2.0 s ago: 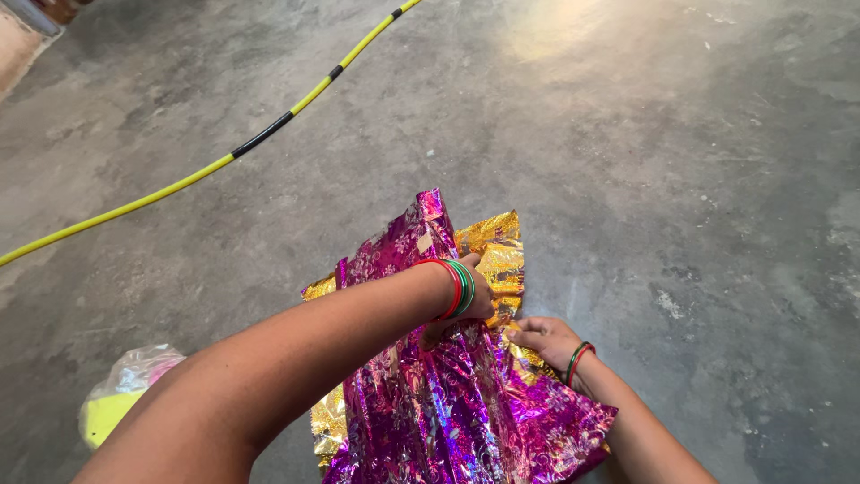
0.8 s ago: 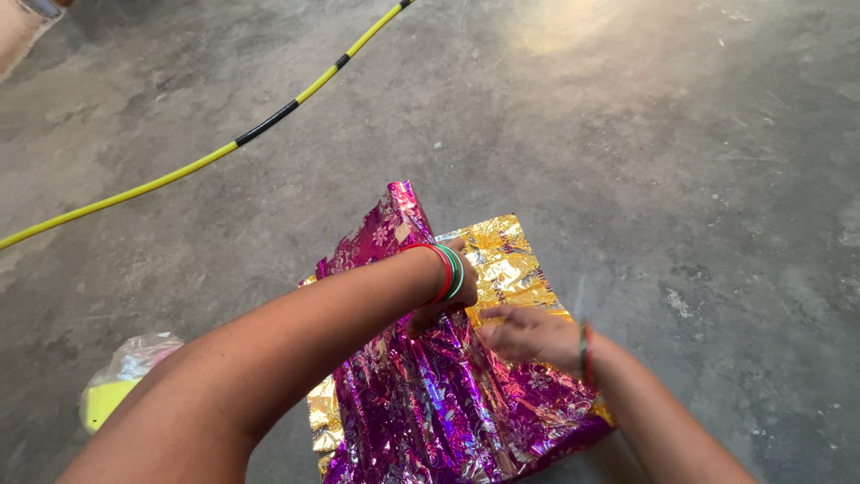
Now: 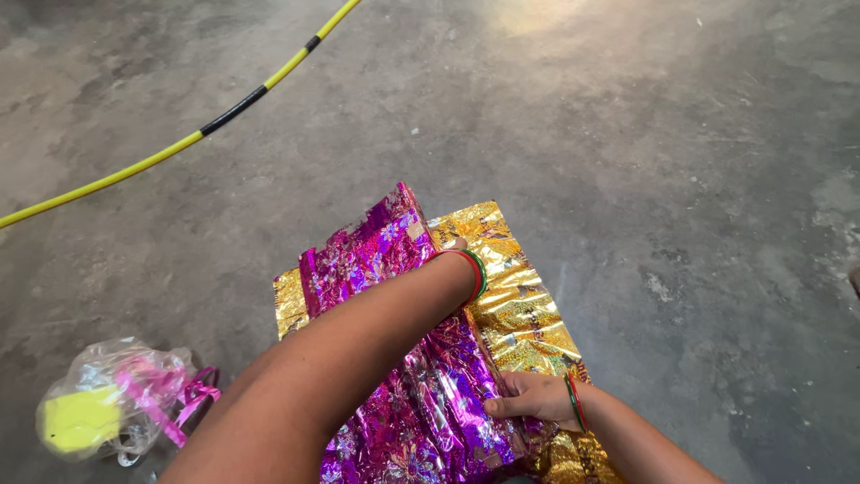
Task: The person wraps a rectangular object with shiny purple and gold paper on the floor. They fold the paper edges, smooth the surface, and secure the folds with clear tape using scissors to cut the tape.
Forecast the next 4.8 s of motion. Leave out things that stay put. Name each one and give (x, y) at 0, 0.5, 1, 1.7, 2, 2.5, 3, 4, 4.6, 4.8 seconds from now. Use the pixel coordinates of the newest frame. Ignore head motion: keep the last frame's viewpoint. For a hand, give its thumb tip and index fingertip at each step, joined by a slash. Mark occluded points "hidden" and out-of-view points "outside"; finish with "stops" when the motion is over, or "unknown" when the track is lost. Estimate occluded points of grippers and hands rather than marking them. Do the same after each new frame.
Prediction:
package in shiny purple and gold paper: (410, 350) (412, 348) (425, 354) (438, 348) (441, 336) (443, 328) (430, 328) (437, 337) stops
left hand: (434, 320)/(471, 293) (458, 314)/(498, 274) (352, 358)/(322, 330) (304, 325)/(290, 328) (301, 299)/(293, 303) (317, 276)/(315, 249) (344, 331)/(327, 319) (367, 318)/(380, 353) (363, 328)/(367, 346) (366, 326)/(368, 345)
right hand: (484, 409)/(469, 398) (476, 379)/(489, 331) (493, 378)/(505, 342) (525, 268)/(546, 265) (539, 250)/(551, 255) (535, 235)/(521, 211) (511, 269)/(509, 256) (503, 290)/(486, 309) (491, 287)/(475, 297) (495, 290)/(478, 299)

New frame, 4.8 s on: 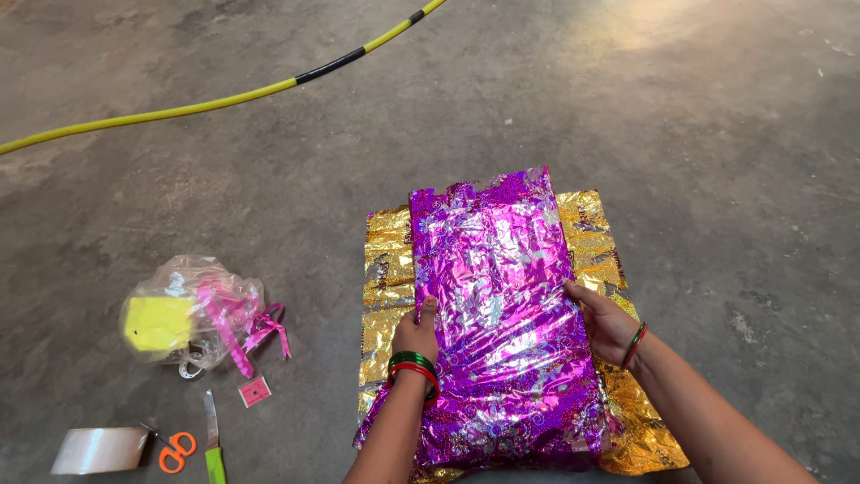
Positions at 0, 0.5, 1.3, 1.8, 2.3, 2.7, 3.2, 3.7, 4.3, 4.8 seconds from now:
left hand: (432, 295)/(421, 316) (434, 289)/(423, 312) (430, 286)/(428, 316) (430, 294)/(420, 313) (428, 291)/(427, 310) (414, 287)/(426, 306) (411, 283)/(425, 309) (504, 343)/(450, 298) (577, 427)/(537, 358) (559, 429)/(536, 366)
right hand: (569, 284)/(547, 290) (565, 285)/(547, 295) (564, 285)/(551, 296) (564, 288)/(575, 312) (564, 302)/(573, 291) (573, 307)/(574, 298) (571, 307)/(572, 298) (623, 327)/(645, 311) (629, 382)/(633, 369) (577, 388)/(571, 351)

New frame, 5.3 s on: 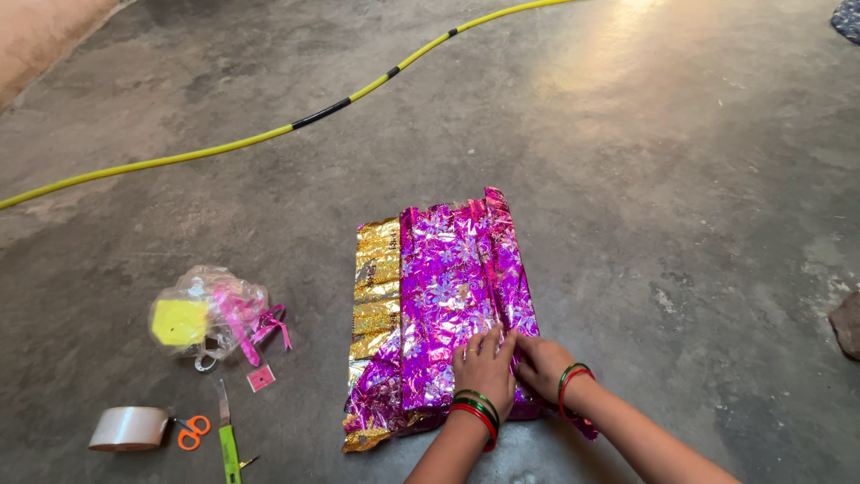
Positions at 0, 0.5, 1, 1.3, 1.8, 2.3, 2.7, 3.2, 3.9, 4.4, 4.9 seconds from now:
left hand: (509, 371)/(510, 329) (524, 375)/(510, 345) (523, 380)/(509, 342) (531, 390)/(509, 340) (522, 388)/(509, 333) (536, 421)/(514, 330) (533, 429)/(528, 385) (538, 407)/(529, 391) (543, 395)/(531, 377) stops
right hand: (520, 364)/(512, 333) (567, 378)/(547, 360) (585, 422)/(561, 401) (573, 425)/(557, 413) (554, 398)/(550, 386) (559, 385)/(554, 372) (597, 419)/(597, 407) (578, 416)/(587, 394) (570, 393)/(575, 372) (564, 382)/(572, 385) (551, 378)/(558, 374)

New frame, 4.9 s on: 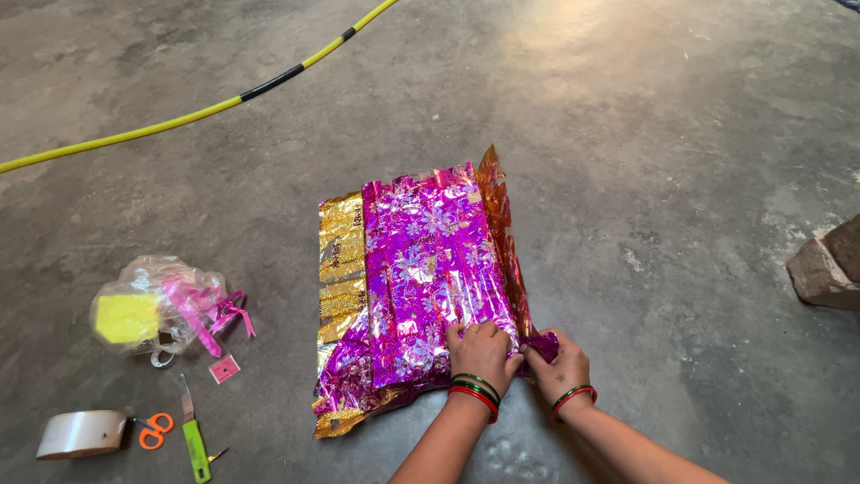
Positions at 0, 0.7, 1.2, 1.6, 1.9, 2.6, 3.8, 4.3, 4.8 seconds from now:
left hand: (519, 359)/(504, 346) (516, 366)/(501, 309) (506, 375)/(491, 296) (491, 382)/(480, 334) (478, 394)/(473, 365) (477, 380)/(471, 353) (475, 372)/(472, 361) (486, 371)/(481, 354) (479, 364)/(477, 357)
right hand: (527, 348)/(533, 343) (519, 344)/(522, 344) (501, 356)/(503, 340) (498, 366)/(497, 346) (498, 362)/(490, 349) (472, 354)/(473, 343) (506, 378)/(500, 366) (500, 377)/(502, 366) (497, 378)/(499, 363)

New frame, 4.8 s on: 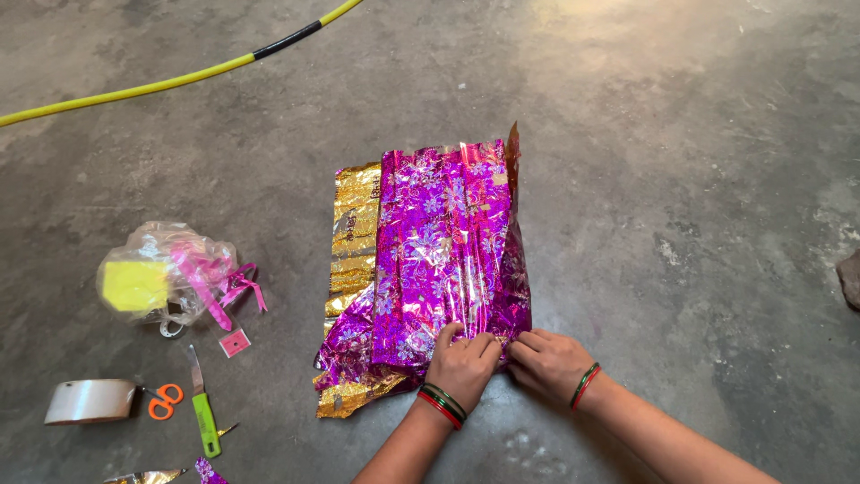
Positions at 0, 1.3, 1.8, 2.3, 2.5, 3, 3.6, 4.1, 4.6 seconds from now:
package in shiny purple and gold paper: (435, 257) (433, 256) (433, 255) (433, 256) (434, 257) (432, 260) (442, 258) (440, 261) (457, 259)
left hand: (494, 355)/(492, 347) (486, 369)/(483, 359) (492, 361)/(479, 341) (486, 359)/(474, 345) (482, 359)/(475, 342) (475, 394)/(484, 361) (488, 388)/(492, 356) (497, 386)/(506, 349) (487, 381)/(492, 352)
right hand: (511, 369)/(514, 354) (519, 369)/(516, 363) (511, 375)/(510, 364) (521, 362)/(514, 348) (507, 369)/(496, 350) (506, 370)/(491, 354) (519, 362)/(502, 345) (485, 345)/(479, 327) (265, 389)/(262, 375)

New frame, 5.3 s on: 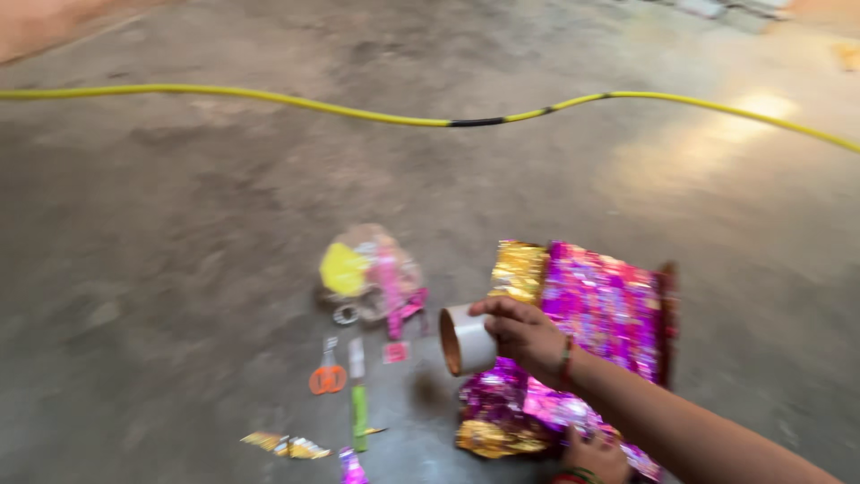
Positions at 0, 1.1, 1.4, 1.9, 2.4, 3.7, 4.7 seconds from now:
package in shiny purple and gold paper: (585, 343) (630, 341) (629, 342) (626, 339) stops
roll of clear tape: (468, 339) (716, 453) (706, 454) (716, 452) (710, 445) (710, 453) (723, 448)
left hand: (612, 462)/(613, 442) (700, 483)/(653, 433) (701, 468)/(653, 440) (695, 456)/(651, 441) (696, 439)/(648, 441) (695, 439)/(644, 440) (702, 415)/(644, 416)
right hand: (487, 327)/(475, 310) outside/(681, 462) outside/(668, 471) (712, 454)/(707, 426) (706, 437)/(708, 428) (711, 410)/(701, 412) (724, 409)/(719, 402)

